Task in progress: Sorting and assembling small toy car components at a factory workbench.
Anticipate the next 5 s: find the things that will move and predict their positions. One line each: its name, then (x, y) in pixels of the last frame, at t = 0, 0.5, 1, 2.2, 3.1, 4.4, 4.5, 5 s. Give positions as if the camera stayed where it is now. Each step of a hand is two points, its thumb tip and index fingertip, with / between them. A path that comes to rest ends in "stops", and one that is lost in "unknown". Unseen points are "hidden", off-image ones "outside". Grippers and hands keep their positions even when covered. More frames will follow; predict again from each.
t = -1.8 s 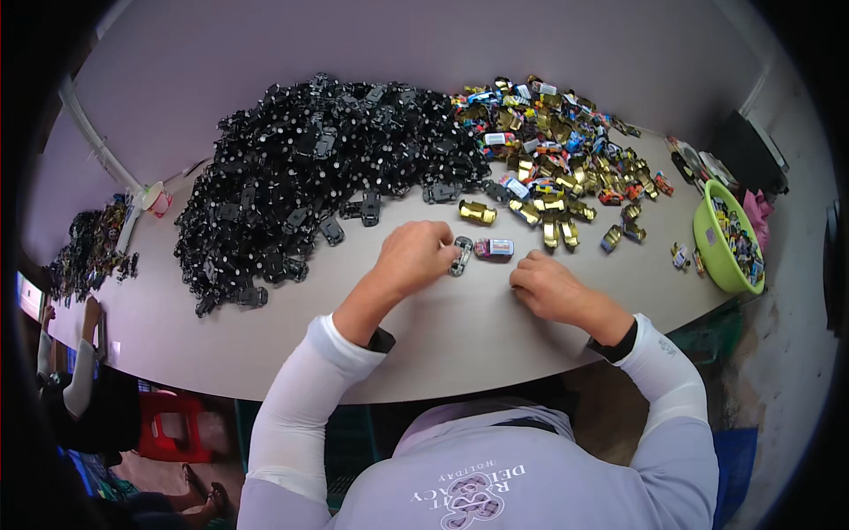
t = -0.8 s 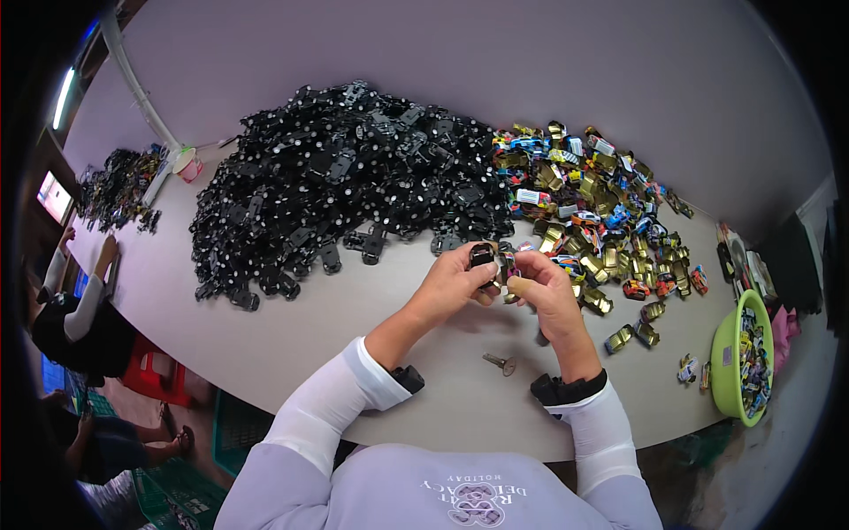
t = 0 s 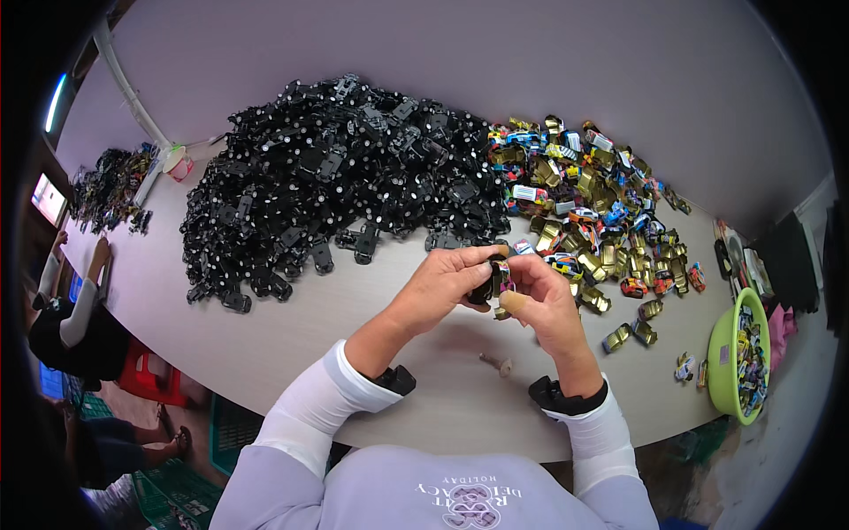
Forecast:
black toy car chassis: (484, 282) (493, 289) (494, 276) (506, 289) (503, 305) (495, 293) (494, 291) (460, 299)
pink and white toy car shell: (503, 286) (511, 287) (534, 282) (517, 289) (515, 297) hidden hidden hidden
left hand: (490, 267)/(504, 250) (500, 297)/(517, 256) (496, 275)/(507, 234) (510, 307)/(515, 267) (513, 315)/(510, 283) (503, 299)/(497, 288) (498, 301)/(493, 290) (467, 298)/(469, 293)
right hand: (500, 298)/(503, 269) (505, 301)/(511, 266) (523, 301)/(543, 251) (509, 314)/(513, 272) (516, 305)/(515, 289) (516, 293)/(514, 291) (514, 293)/(512, 294) (497, 361)/(492, 352)

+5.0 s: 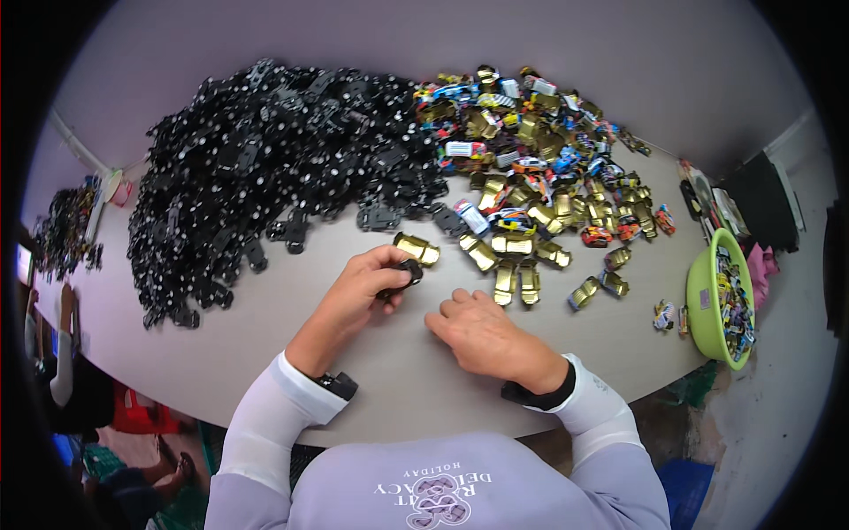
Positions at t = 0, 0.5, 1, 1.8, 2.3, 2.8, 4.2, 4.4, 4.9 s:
black toy car chassis: (402, 276) (383, 276) hidden hidden hidden hidden hidden hidden (409, 287)
small metal key: hidden hidden hidden (431, 323) (429, 323) (437, 326) hidden hidden (423, 288)
left hand: (409, 274)/(411, 268) (389, 269)/(393, 262) outside/(325, 526) (204, 512)/(263, 484) outside/(291, 513) (256, 510)/(313, 476) (305, 470)/(342, 437) (387, 407)/(431, 361) (417, 281)/(423, 278)
right hand: (455, 336)/(448, 327) (436, 335)/(429, 329) (478, 319)/(469, 315) (466, 314)/(449, 313) (458, 316)/(442, 312) (464, 317)/(448, 313) (469, 302)/(456, 298) (469, 310)/(467, 308) (438, 281)/(439, 280)

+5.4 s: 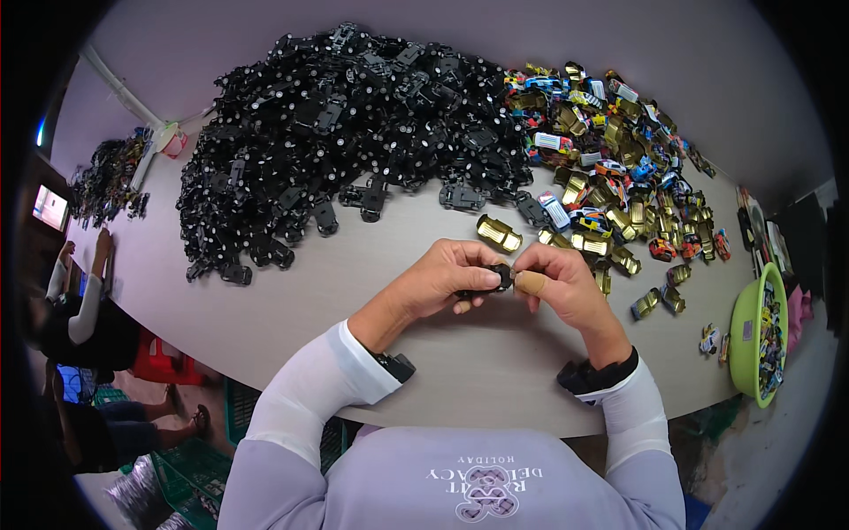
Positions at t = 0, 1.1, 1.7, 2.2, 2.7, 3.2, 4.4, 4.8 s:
black toy car chassis: (488, 280) (487, 275) (495, 292) (493, 301) (240, 387) hidden hidden hidden
small metal key: (513, 278) (527, 264) (516, 294) hidden hidden hidden hidden hidden
black toy car chassis: (236, 273) (236, 273) (236, 273) (236, 273) (236, 273) (242, 259) (467, 286) (473, 261)
yellow and gold toy car shell: (499, 233) (499, 233) (499, 233) (499, 233) (499, 233) (502, 233) (498, 295) (500, 248)
left hand: (498, 276)/(501, 272) (499, 263)/(504, 257) (509, 302)/(511, 299) (496, 316)/(492, 302) (249, 391)/(239, 369) (246, 280)/(246, 272) (489, 299)/(495, 289) (501, 269)/(497, 255)
right hand: (519, 277)/(517, 275) (526, 270)/(525, 273) (521, 294)/(525, 298) (508, 309)/(515, 310) (540, 256)/(536, 246) (524, 252)/(525, 234) (518, 284)/(506, 269) (492, 254)/(504, 244)

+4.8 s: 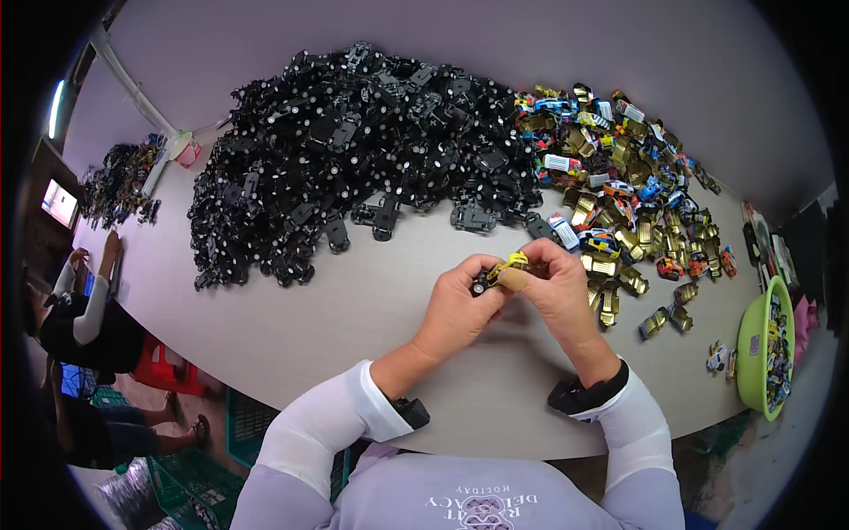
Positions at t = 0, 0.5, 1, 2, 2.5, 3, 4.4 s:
black toy car chassis: (484, 281) (494, 284) (489, 293) (502, 284) (493, 266) (484, 268) (502, 310)
yellow and gold toy car shell: (511, 268) (515, 257) (501, 285) (514, 286) (511, 285) (535, 273) (510, 306)
left hand: (511, 289)/(507, 275) (507, 288)/(508, 254) (491, 314)/(513, 285) (502, 300)/(503, 256) (496, 280)/(495, 244) (477, 262)/(492, 236) (510, 294)/(518, 279)
right hand: (503, 274)/(514, 264) (508, 261)/(524, 257) (506, 301)/(508, 282) (514, 283)/(520, 267) (509, 281)/(519, 265) (534, 274)/(543, 247) (515, 283)/(518, 280)

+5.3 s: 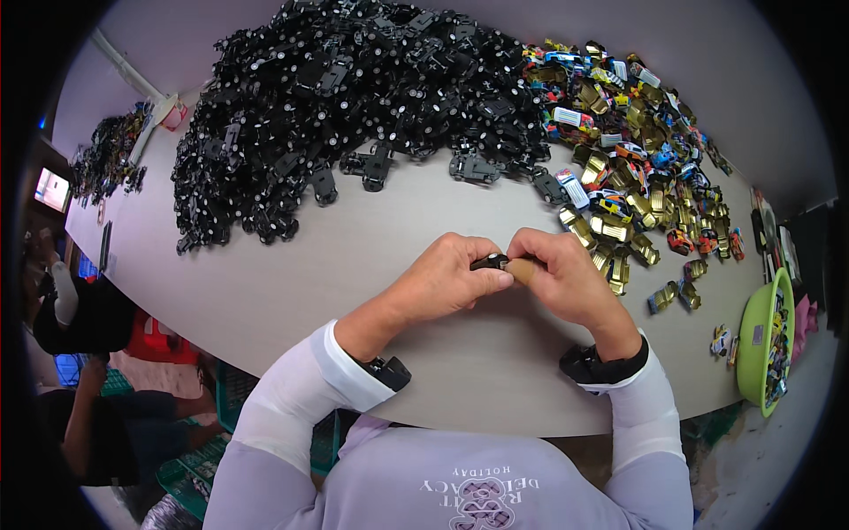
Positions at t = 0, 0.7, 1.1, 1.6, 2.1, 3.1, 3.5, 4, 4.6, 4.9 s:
small metal key: hidden (522, 250) (514, 267) (508, 246) hidden hidden hidden hidden hidden hidden
black toy car chassis: (490, 264) (487, 264) (497, 263) (401, 305) hidden hidden hidden hidden hidden hidden
yellow and gold toy car shell: hidden (490, 241) (485, 260) (414, 304) hidden hidden hidden hidden hidden hidden
black toy car chassis: (548, 187) (548, 187) (548, 187) (548, 187) (543, 192) (486, 238) (481, 245) (477, 236) (476, 223) (482, 231)
blue and white toy car shell: (573, 189) (573, 189) (573, 189) (573, 189) (567, 182) (556, 168) (507, 234) (490, 240) (538, 214) (517, 222)
left hand: (509, 278)/(504, 279) (503, 258)/(514, 241) (511, 281)/(514, 273) (417, 327)/(424, 303) (242, 363)/(231, 332) (482, 254)/(486, 221) (490, 227)/(484, 214) (489, 212)/(498, 212) (478, 228)/(495, 202) (484, 235)/(502, 209)
right hand: (519, 266)/(520, 264) (528, 253)/(529, 255) (518, 273)/(522, 270) (518, 253)/(518, 246) (561, 201)/(561, 187) (563, 191)/(568, 172) (519, 237)/(514, 217) (524, 234)/(513, 214) (549, 225)/(556, 193) (526, 241)/(536, 206)

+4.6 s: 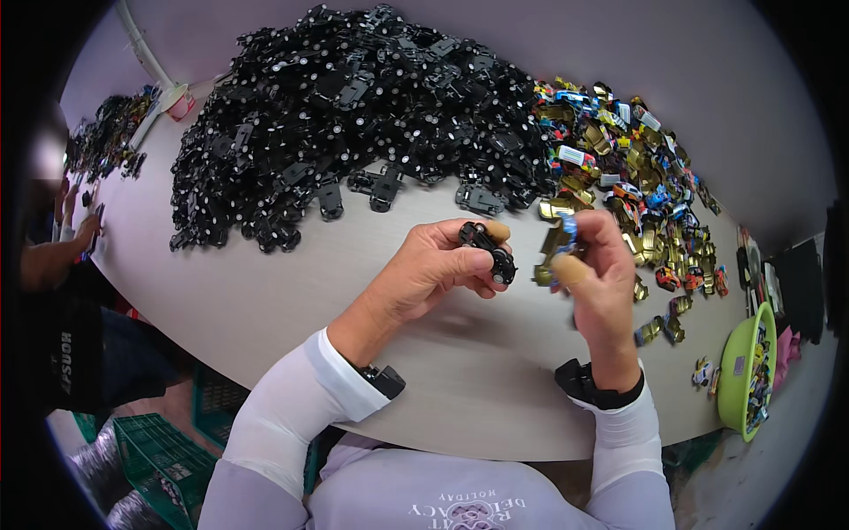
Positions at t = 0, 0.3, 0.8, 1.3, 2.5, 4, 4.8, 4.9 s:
small metal key: hidden hidden hidden hidden hidden (523, 292) (476, 331) (472, 326)
black toy car chassis: (488, 253) (495, 261) (503, 272) (502, 267) (491, 283) (498, 294) (455, 329) (439, 328)
blue and white toy car shell: (558, 250) (537, 257) (522, 263) (514, 261) hidden hidden (450, 325) (444, 326)
left hand: (487, 257)/(502, 233) (492, 264)/(508, 241) (509, 276)/(517, 244) (508, 273)/(514, 241) (506, 302)/(503, 297) (514, 295)/(518, 266) (462, 342)/(485, 284) (447, 347)/(472, 293)
right hand: (554, 259)/(562, 230) (532, 273)/(543, 240) (524, 282)/(532, 243) (507, 286)/(511, 253) (514, 288)/(519, 289) (529, 291)/(534, 291) (491, 326)/(496, 320) (487, 329)/(492, 322)

